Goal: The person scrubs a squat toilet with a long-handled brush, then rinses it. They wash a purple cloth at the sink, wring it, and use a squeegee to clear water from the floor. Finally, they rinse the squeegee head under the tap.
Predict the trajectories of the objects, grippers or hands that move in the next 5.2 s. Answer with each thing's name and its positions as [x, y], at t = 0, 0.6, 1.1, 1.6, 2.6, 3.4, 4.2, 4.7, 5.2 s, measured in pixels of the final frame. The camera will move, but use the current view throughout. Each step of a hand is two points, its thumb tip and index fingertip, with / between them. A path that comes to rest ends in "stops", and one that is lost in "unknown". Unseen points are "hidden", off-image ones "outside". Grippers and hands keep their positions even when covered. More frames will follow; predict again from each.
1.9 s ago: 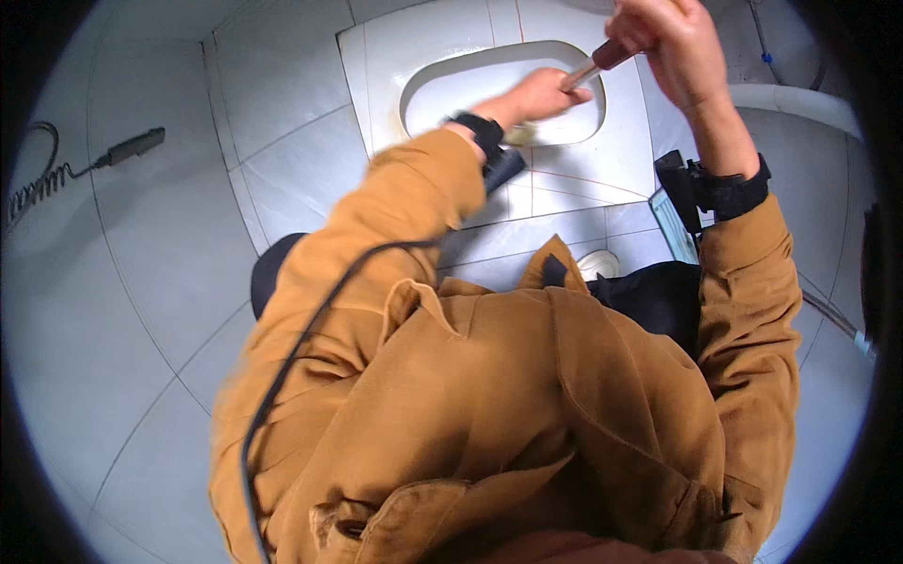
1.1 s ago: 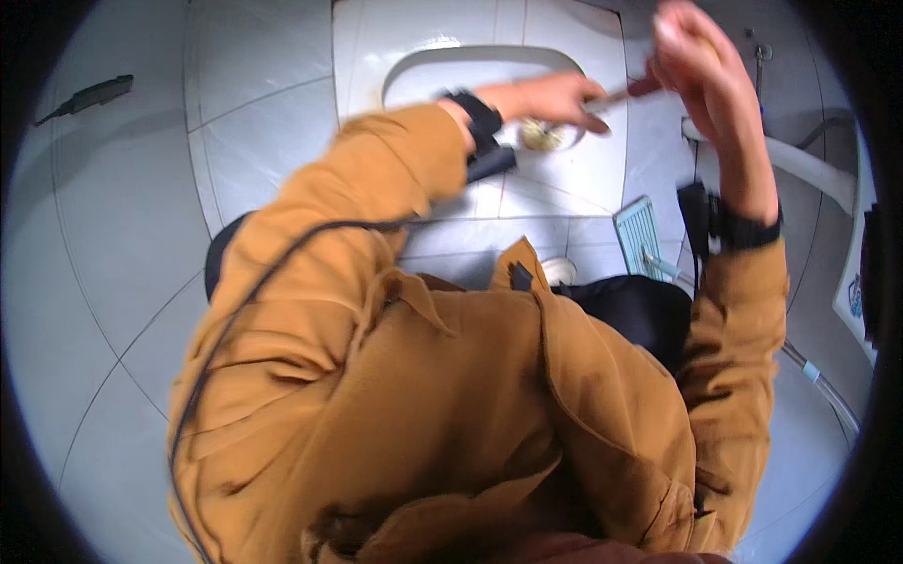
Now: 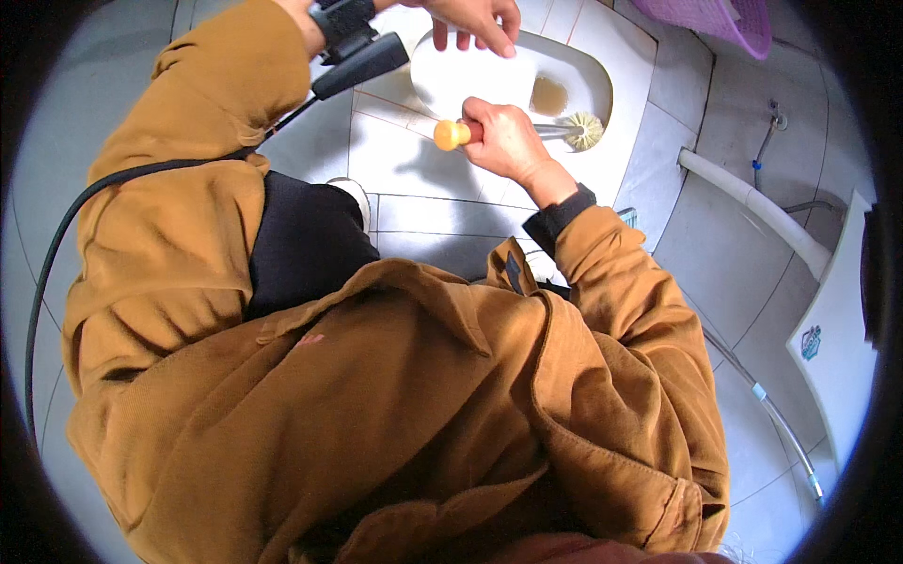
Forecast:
long-handled toilet brush: [536, 133] [554, 134] [547, 147] [561, 176] [591, 143] [616, 137] [579, 147] [621, 149] [616, 89]
left hand: [512, 54]/[501, 46] [552, 118]/[522, 135] [559, 149]/[552, 160] [563, 183]/[545, 188] [599, 134]/[590, 144] [613, 134]/[602, 134] [591, 136]/[580, 140] [600, 133]/[612, 125] [598, 121]/[580, 120]
right hand: [465, 133]/[467, 126] [497, 199]/[497, 189] [566, 217]/[548, 220] [544, 223]/[539, 228] [585, 165]/[583, 177] [629, 161]/[640, 167] [530, 237]/[539, 232] [634, 158]/[649, 172] [676, 12]/[677, 32]

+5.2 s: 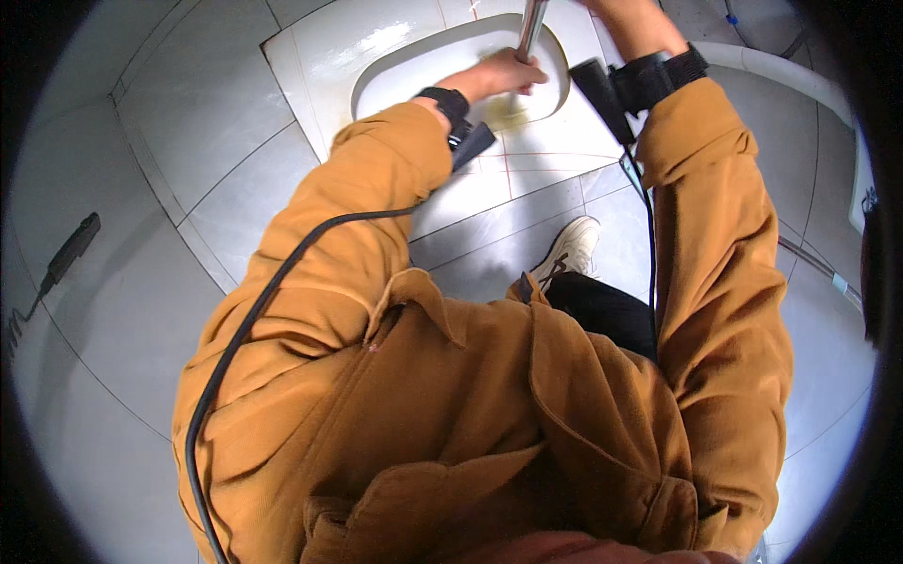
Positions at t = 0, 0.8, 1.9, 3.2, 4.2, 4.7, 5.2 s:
long-handled toilet brush: [526, 45] [468, 84] [574, 190] [615, 190] [464, 118] [472, 118] [398, 53]
left hand: [544, 77]/[528, 87] [484, 104]/[464, 112] [562, 172]/[558, 167] [601, 176]/[598, 164] [430, 115]/[426, 117] [434, 129]/[438, 126] [376, 54]/[377, 48]
right hand: outside outside [718, 294]/[725, 307] [733, 295]/[741, 300] [624, 83]/[641, 107] [593, 67]/[614, 82] [492, 29]/[534, 41]

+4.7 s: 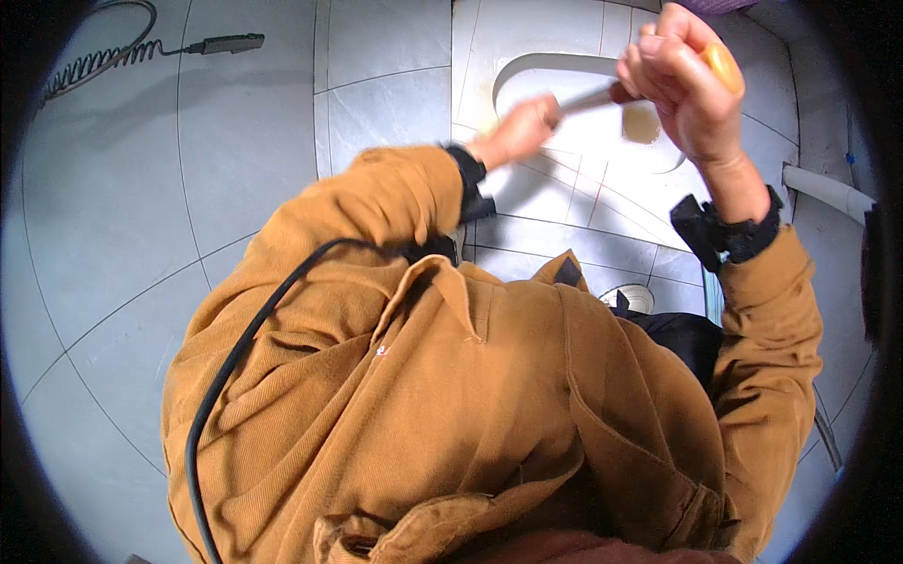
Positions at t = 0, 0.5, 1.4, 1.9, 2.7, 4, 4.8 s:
long-handled toilet brush: [571, 106] [535, 34] [648, 107] [644, 110] [680, 114] [605, 101] [648, 145]
left hand: [550, 124]/[553, 123] [531, 45]/[534, 40] [628, 107]/[638, 103] [663, 97]/[651, 97] [672, 129]/[662, 122] [608, 128]/[599, 124] [629, 132]/[630, 129]
right hand: [641, 48]/[662, 71] [571, 4]/[597, 18] [703, 82]/[730, 107] [615, 191]/[635, 194] [757, 96]/[770, 119] [638, 48]/[650, 59] [720, 229]/[726, 198]

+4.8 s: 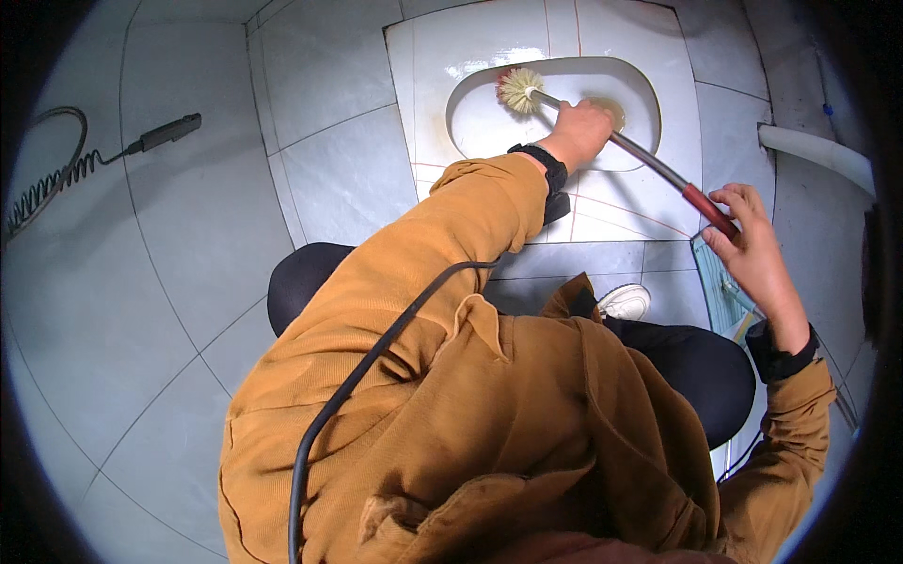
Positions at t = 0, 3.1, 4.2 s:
long-handled toilet brush: [624, 144] [599, 84] [604, 178]
left hand: [601, 129]/[600, 126] [639, 107]/[637, 112] [596, 234]/[591, 250]
right hand: [713, 226]/[715, 193] outside [559, 304]/[552, 303]

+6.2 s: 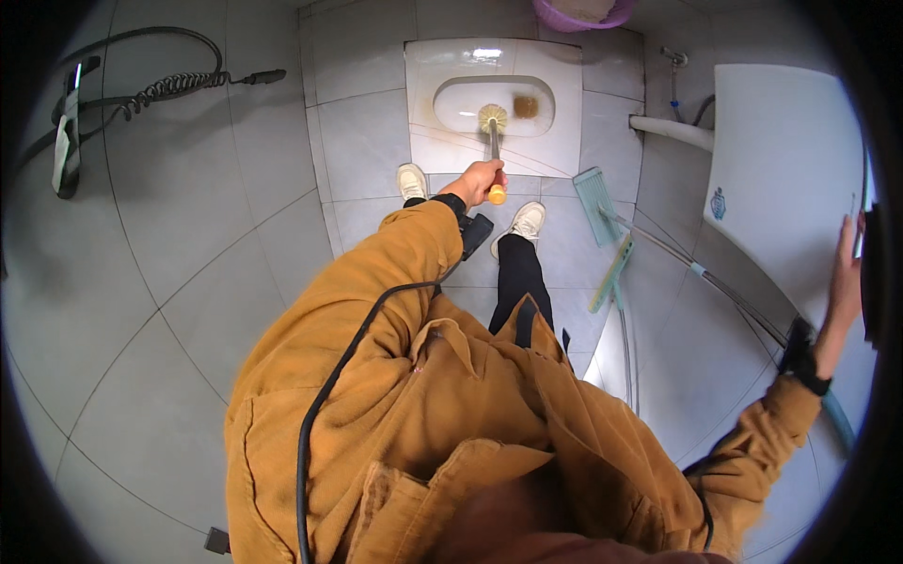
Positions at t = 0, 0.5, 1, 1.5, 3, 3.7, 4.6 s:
long-handled toilet brush: [494, 149] [507, 148] [491, 133] [551, 140] [495, 126] [484, 126] [559, 126]
left hand: [502, 161]/[504, 172] [521, 171]/[524, 185] [457, 185]/[467, 183] [478, 188]/[486, 189] [477, 174]/[485, 175] stops
right hand: [830, 210]/[839, 201] [512, 186]/[510, 185] [520, 169]/[524, 162] [579, 179]/[584, 171] [537, 157]/[543, 150] [525, 153]/[531, 148] [587, 151]/[592, 145]

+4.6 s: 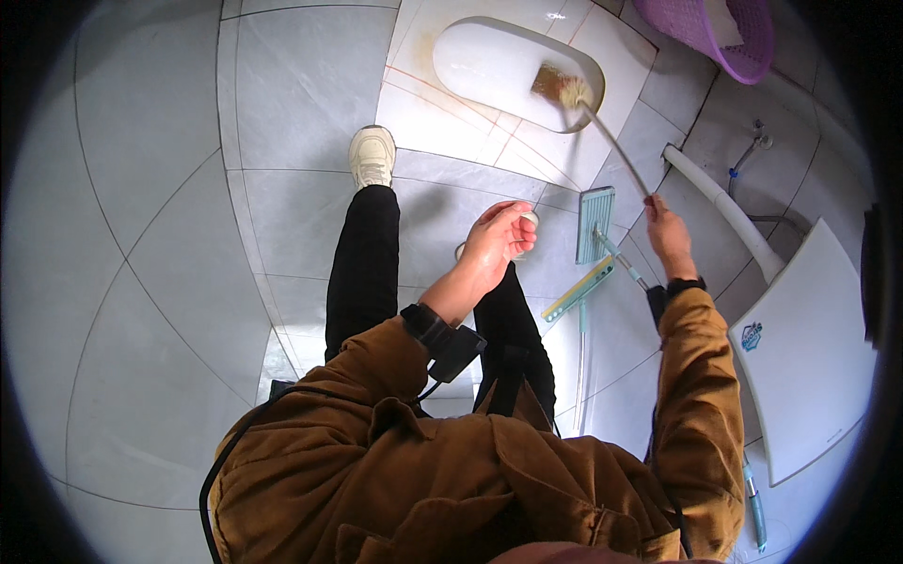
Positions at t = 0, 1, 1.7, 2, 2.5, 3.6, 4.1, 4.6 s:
long-handled toilet brush: [617, 148] [628, 101] [626, 82] [595, 128] [610, 156] [758, 128] [766, 105] [766, 105]
left hand: [517, 208]/[525, 208] [505, 186]/[516, 187] [490, 178]/[505, 178] [492, 179]/[504, 178] [505, 189]/[519, 189] [532, 178]/[542, 180] stops
right hand: [646, 203]/[649, 192] [669, 129]/[669, 119] [666, 94]/[666, 88] [640, 161]/[641, 166] [649, 200]/[651, 195] [808, 187]/[803, 169] [806, 176]/[807, 150] [741, 143]/[756, 123]

